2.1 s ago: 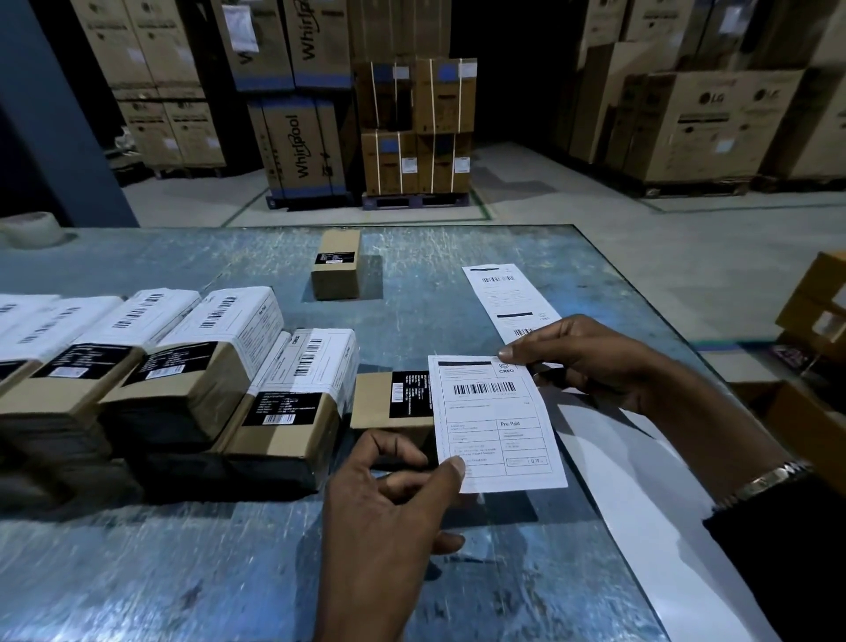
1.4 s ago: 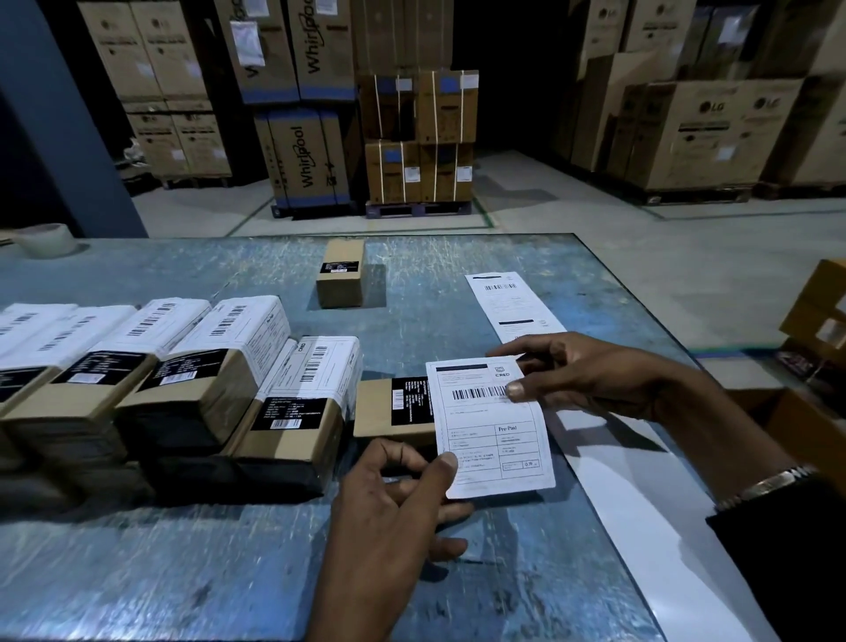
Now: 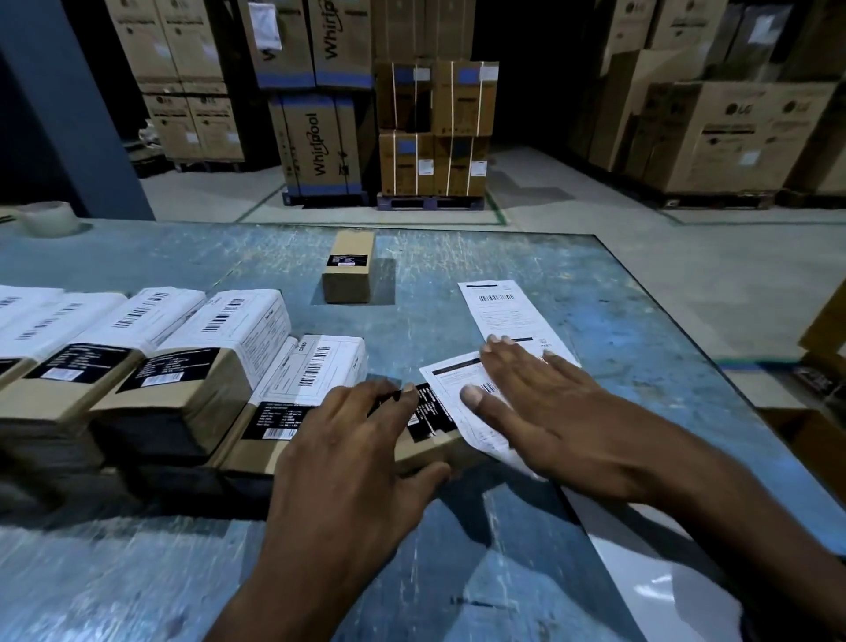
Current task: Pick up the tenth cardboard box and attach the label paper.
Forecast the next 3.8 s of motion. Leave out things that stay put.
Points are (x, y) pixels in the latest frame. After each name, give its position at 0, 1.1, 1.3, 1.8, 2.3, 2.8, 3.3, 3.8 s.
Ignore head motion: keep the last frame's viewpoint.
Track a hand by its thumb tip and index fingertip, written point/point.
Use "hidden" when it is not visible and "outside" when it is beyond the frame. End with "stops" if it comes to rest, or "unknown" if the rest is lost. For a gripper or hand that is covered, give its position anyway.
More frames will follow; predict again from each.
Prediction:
small cardboard box with black sticker: (447, 421) (445, 421) (447, 423) (439, 422) (444, 421) (446, 422) (462, 409) (484, 300)
white shipping label: (486, 408) (465, 413) (494, 418) (474, 412) (492, 418) (485, 419) (507, 413) (531, 333)
left hand: (443, 488)/(414, 414) (437, 484)/(408, 405) (442, 484)/(409, 408) (434, 480)/(414, 407) (441, 491)/(409, 413) (443, 487)/(409, 410) (459, 469)/(410, 381) (465, 376)/(422, 270)
right hand: (475, 400)/(473, 342) (458, 400)/(438, 350) (501, 373)/(499, 335) (447, 412)/(421, 360) (504, 359)/(499, 309) (480, 377)/(470, 334) (502, 328)/(495, 358) (550, 299)/(536, 284)

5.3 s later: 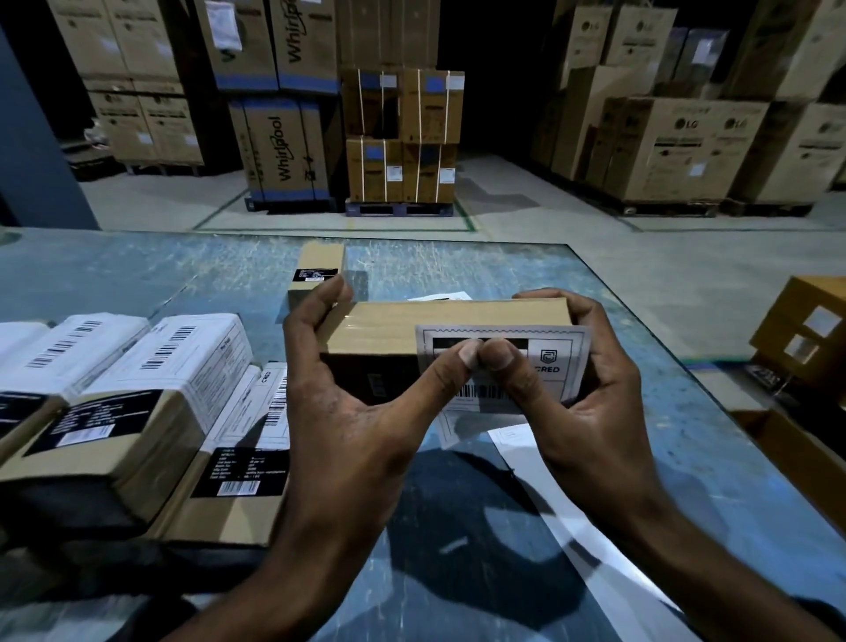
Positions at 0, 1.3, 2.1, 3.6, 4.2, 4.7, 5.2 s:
small cardboard box with black sticker: (443, 349) (434, 354) (426, 360) (459, 336) (441, 387) (439, 451) (438, 455)
white shipping label: (500, 376) (485, 377) (476, 384) (511, 367) (486, 352) (470, 387) (482, 386)
left hand: (481, 365)/(357, 276) (448, 338)/(347, 283) (430, 336)/(350, 291) (418, 369)/(411, 244) (415, 432)/(461, 334) (420, 490)/(437, 433) (444, 487)/(452, 431)
right hand: (501, 361)/(521, 314) (490, 333)/(515, 268) (501, 340)/(506, 280) (540, 322)/(514, 322) (610, 329)/(497, 340) (521, 492)/(490, 430) (513, 482)/(478, 426)

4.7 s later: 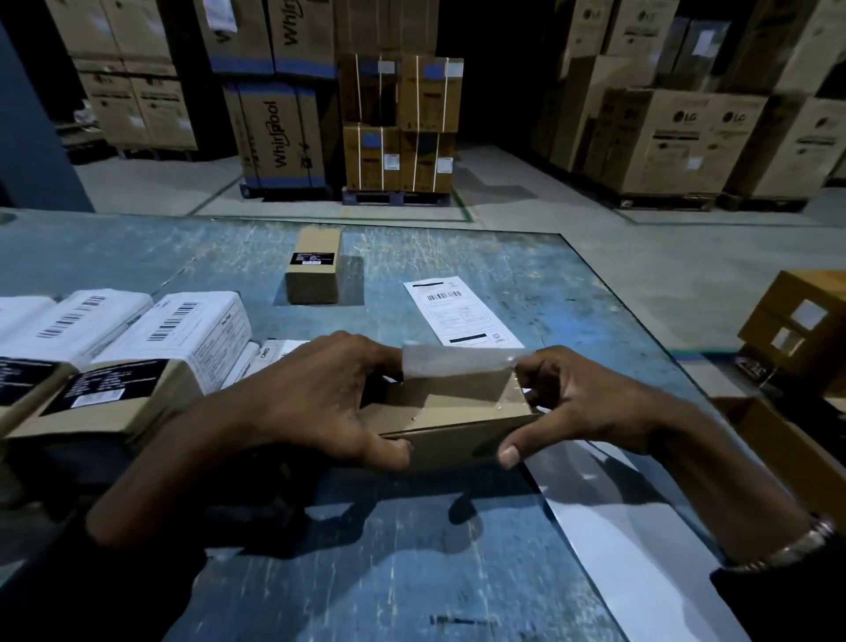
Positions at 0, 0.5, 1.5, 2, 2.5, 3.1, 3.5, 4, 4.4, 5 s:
white shipping label: (460, 361) (472, 362) (482, 404) (481, 403) (479, 402) (481, 401) (482, 400) stops
left hand: (411, 454)/(428, 404) (433, 452)/(442, 403) (435, 452)/(461, 394) unknown
right hand: (505, 458)/(478, 404) (498, 451)/(467, 400) (498, 465)/(456, 400) (510, 344)/(458, 339) (472, 402)/(451, 378) (476, 418)/(452, 375) (475, 429)/(451, 378) (484, 468)/(450, 387) (467, 429)/(451, 384) (479, 441)/(452, 382)

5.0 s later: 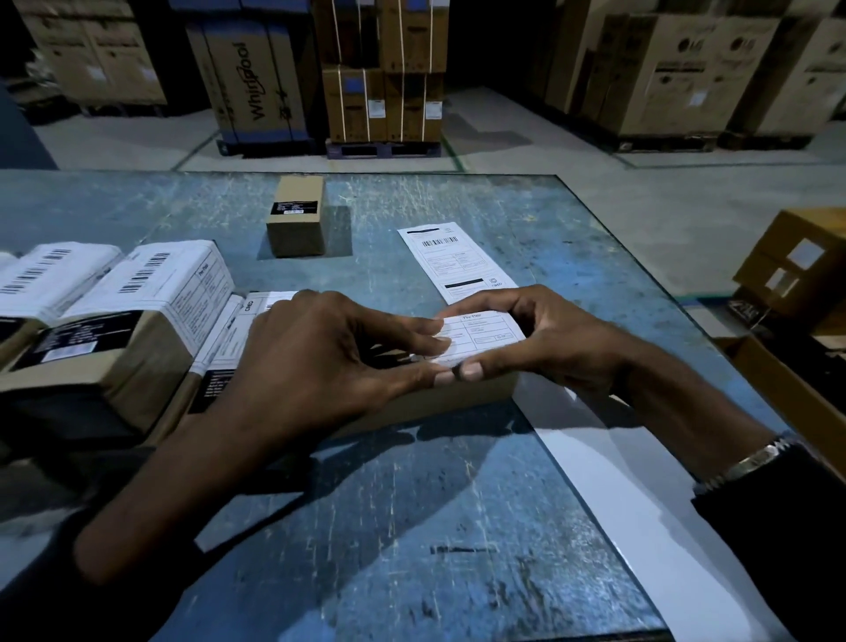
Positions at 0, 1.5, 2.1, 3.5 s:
small cardboard box with black sticker: (420, 375) (424, 371) (423, 309) (482, 356)
white shipping label: (471, 338) (465, 339) (453, 276) (497, 325)
left hand: (450, 377)/(451, 340) (461, 374)/(452, 309) (468, 338)/(422, 283) (493, 383)/(455, 269)
right hand: (474, 383)/(445, 326) (485, 375)/(446, 324) (476, 257)/(457, 226) (500, 237)/(451, 224)

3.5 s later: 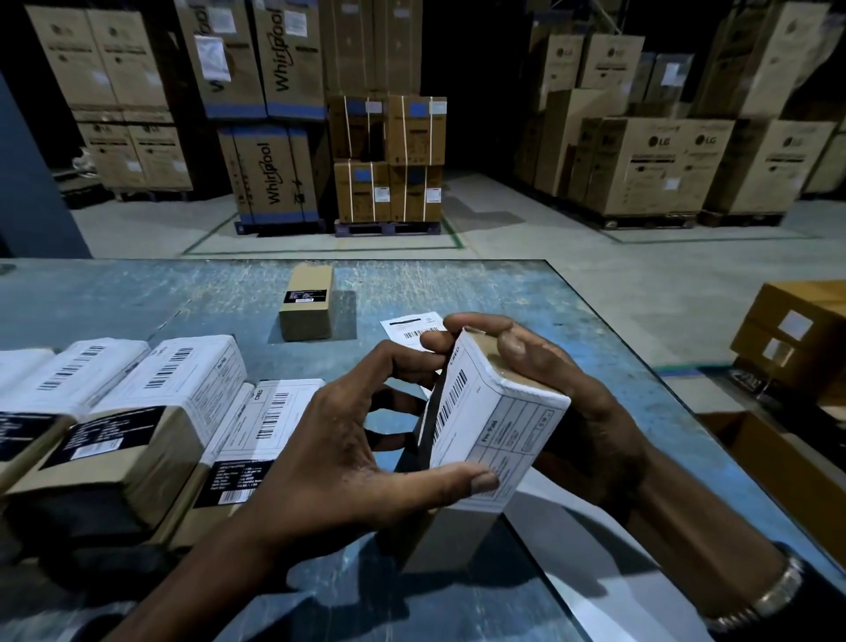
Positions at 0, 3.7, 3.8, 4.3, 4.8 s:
small cardboard box with black sticker: (473, 450) (450, 452) (447, 447) (440, 436) (273, 382)
white shipping label: (486, 421) (467, 398) (462, 393) (462, 382) (303, 335)
left hand: (484, 477)/(448, 369) (505, 384)/(453, 308) (490, 411)/(435, 311) (498, 446)/(424, 337) (342, 378)/(269, 353)
right hand: (486, 343)/(444, 327) (486, 326)/(437, 326) (494, 308)/(439, 322) (498, 307)/(449, 328) (495, 330)/(446, 365)

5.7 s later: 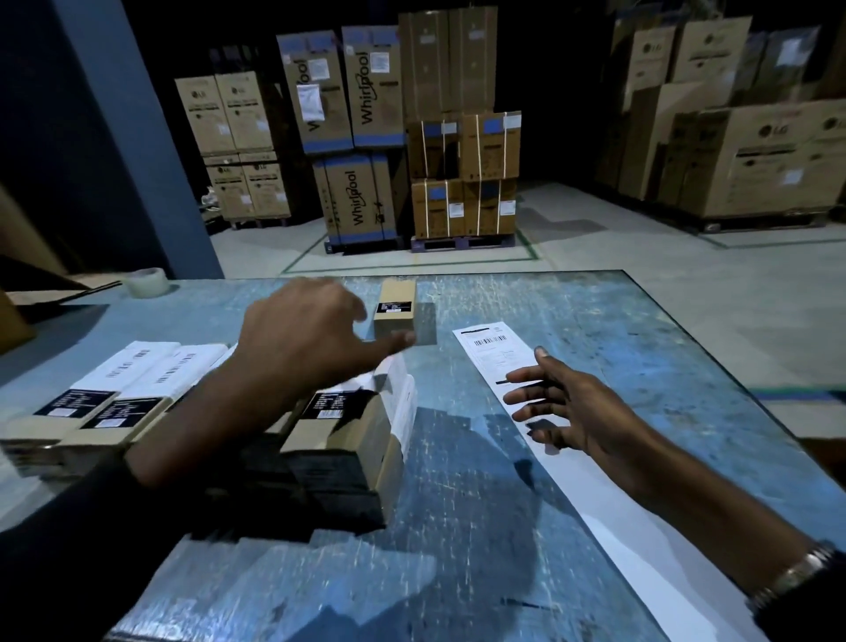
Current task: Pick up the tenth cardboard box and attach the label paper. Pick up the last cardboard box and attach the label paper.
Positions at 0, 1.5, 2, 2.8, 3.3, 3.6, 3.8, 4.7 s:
small cardboard box with black sticker: (395, 310) (507, 378) (535, 453) (525, 475) (518, 464) stops
long strip of label paper: (553, 447) (553, 447) (553, 447) (553, 447) (679, 489) (698, 527) (704, 537) (697, 547)
left hand: (423, 336)/(361, 327) (539, 385)/(493, 351) (517, 491)/(495, 453) (547, 532)/(534, 470) (538, 507)/(537, 453) (669, 578)/(639, 529) (668, 536)/(641, 548) (678, 568)/(686, 544)
right hand: (537, 349)/(510, 380) (576, 439)/(565, 410) (616, 390)/(585, 380) (595, 456)/(570, 417) (656, 468)/(637, 435) (677, 526)/(665, 506) (693, 528)/(683, 513) (686, 546)/(675, 519)

